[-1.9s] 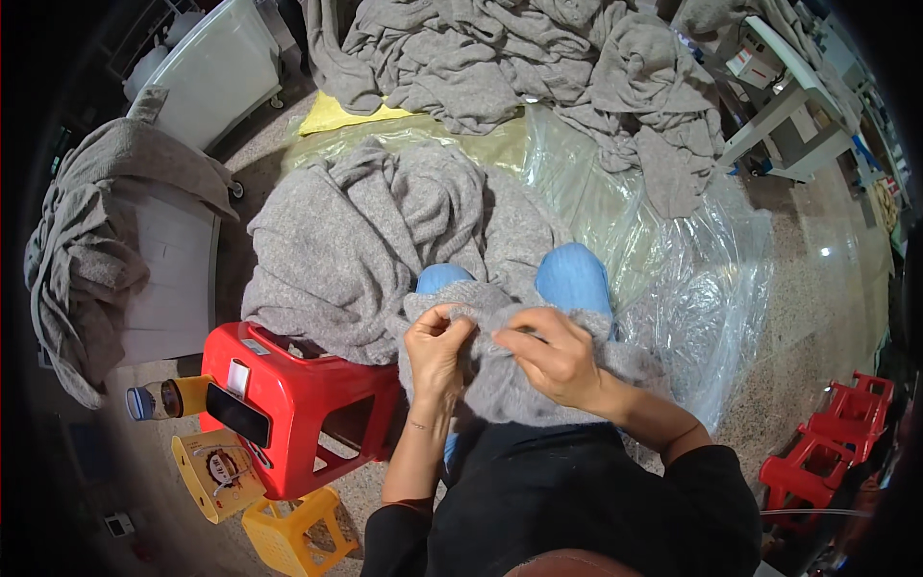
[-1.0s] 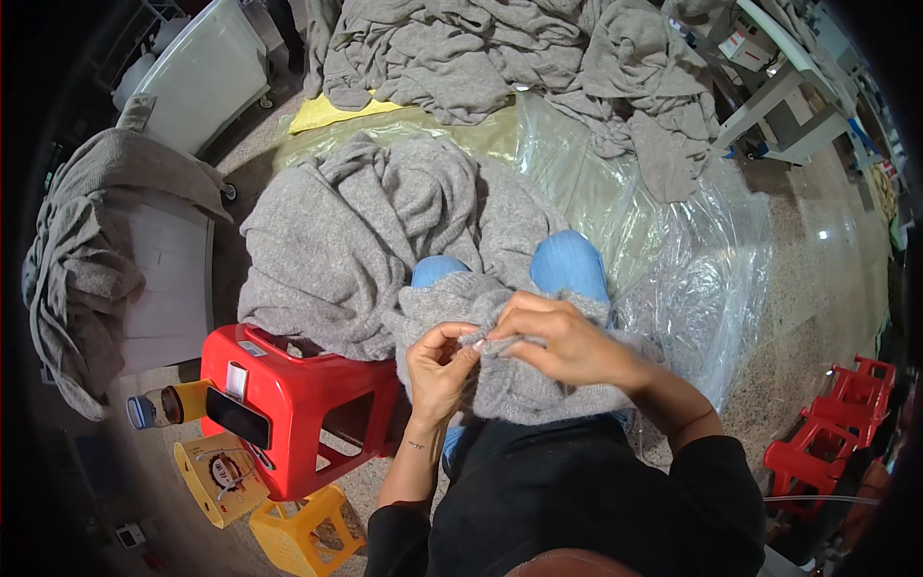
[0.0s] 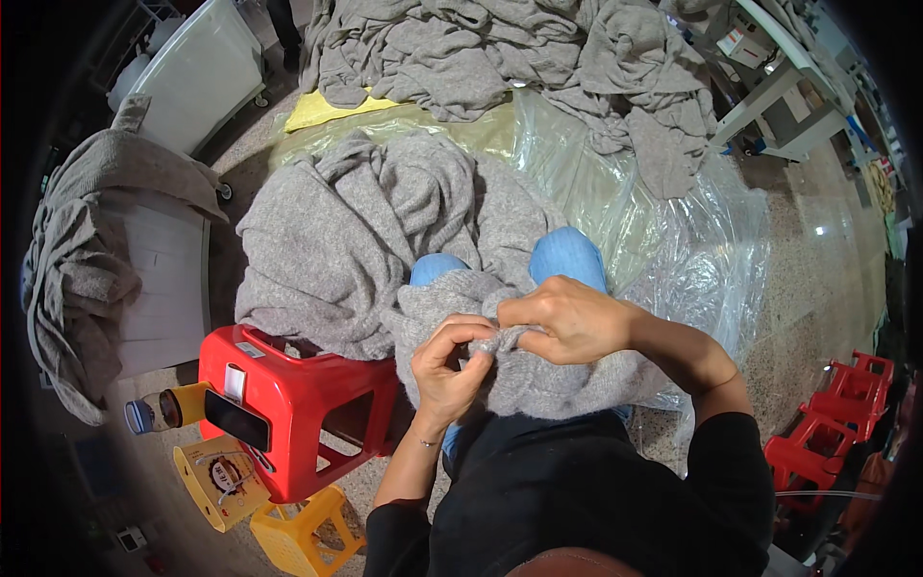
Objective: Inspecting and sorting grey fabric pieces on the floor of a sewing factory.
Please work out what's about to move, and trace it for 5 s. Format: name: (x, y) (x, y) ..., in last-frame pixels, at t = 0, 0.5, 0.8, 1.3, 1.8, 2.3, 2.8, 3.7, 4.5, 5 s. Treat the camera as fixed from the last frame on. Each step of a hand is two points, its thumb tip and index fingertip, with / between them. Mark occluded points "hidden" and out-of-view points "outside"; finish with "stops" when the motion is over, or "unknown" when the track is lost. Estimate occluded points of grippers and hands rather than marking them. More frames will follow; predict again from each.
left hand: (486, 349)/(488, 335) (488, 345)/(480, 337) (491, 346)/(489, 336) (471, 326)/(471, 318) (494, 335)/(491, 319) (474, 321)/(470, 315) (437, 327)/(434, 314) (380, 297)/(374, 285) (347, 285)/(344, 280) (459, 320)/(464, 312)
right hand: (525, 344)/(511, 328) (513, 355)/(509, 340) (515, 349)/(519, 340) (547, 280)/(544, 253) (503, 302)/(505, 296) (488, 331)/(497, 324) (559, 298)/(557, 278) (580, 313)/(572, 301) (562, 329)/(563, 313) (586, 333)/(582, 330)

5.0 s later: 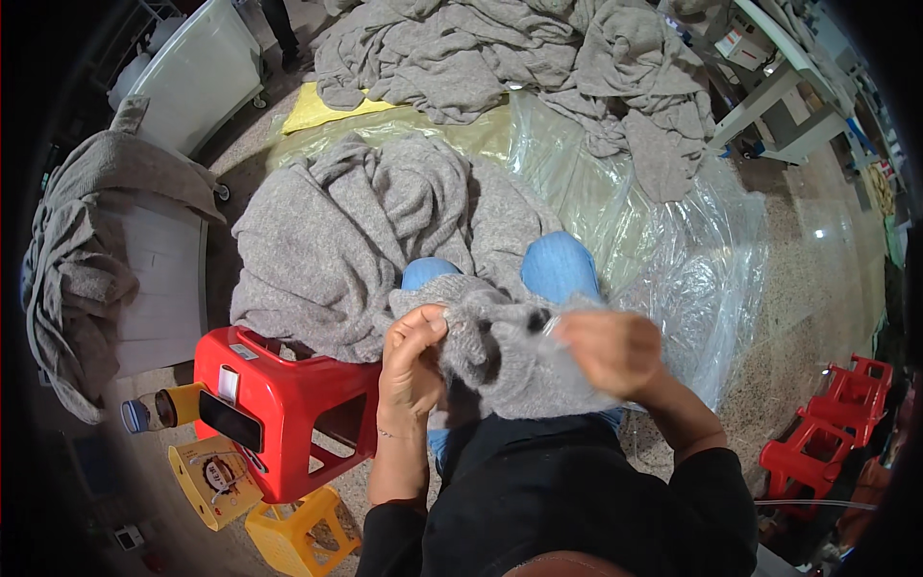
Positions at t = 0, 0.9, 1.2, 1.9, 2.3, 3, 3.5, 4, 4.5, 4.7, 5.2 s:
grey knitted garment: (505, 356) (501, 359) (497, 355) (507, 354) (505, 356) (498, 357) (523, 349) (502, 355) stops
left hand: (445, 326)/(450, 318) (484, 342)/(477, 331) (483, 342)/(476, 339) (469, 333)/(468, 326) (484, 341)/(482, 335) (463, 321)/(457, 310) (407, 321)/(420, 313) (469, 323)/(474, 317) (464, 321)/(471, 317) (470, 328)/(471, 321) (478, 349)/(468, 336)
right hand: (572, 341)/(567, 338) (510, 343)/(501, 325) (504, 356)/(508, 344) (538, 303)/(533, 280) (492, 311)/(492, 314) (482, 334)/(480, 324) (595, 289)/(585, 278) (518, 344)/(510, 333) (504, 345)/(495, 339) (508, 341)/(492, 333) (509, 352)/(494, 338)

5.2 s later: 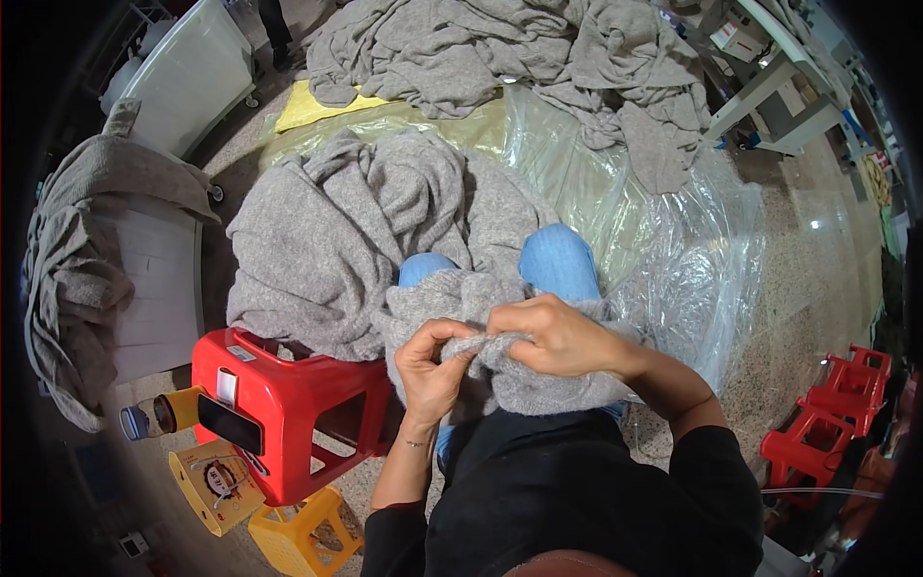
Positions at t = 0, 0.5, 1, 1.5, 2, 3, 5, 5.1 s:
left hand: (479, 344)/(468, 332) (474, 355)/(465, 347) (463, 365)/(469, 355) (463, 359)/(474, 345) (467, 357)/(480, 342) (452, 344)/(451, 341) (462, 322)/(467, 318) (467, 324)/(472, 320)
right hand: (511, 346)/(496, 333) (501, 364)/(504, 351) (494, 373)/(507, 361) (498, 358)/(502, 351) (503, 346)/(501, 334) (551, 290)/(547, 281) (535, 336)/(524, 324) (525, 341)/(515, 331)

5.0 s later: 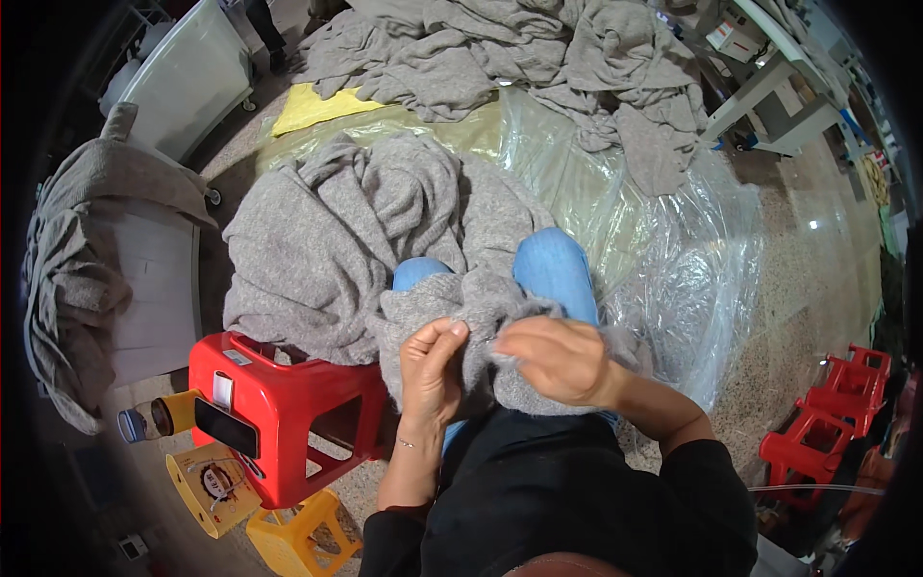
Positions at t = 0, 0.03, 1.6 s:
left hand: (453, 327)/(458, 323) (458, 329)/(463, 325) (460, 352)/(461, 348)
right hand: (526, 341)/(515, 330) (516, 346)/(505, 337) (495, 363)/(496, 354)

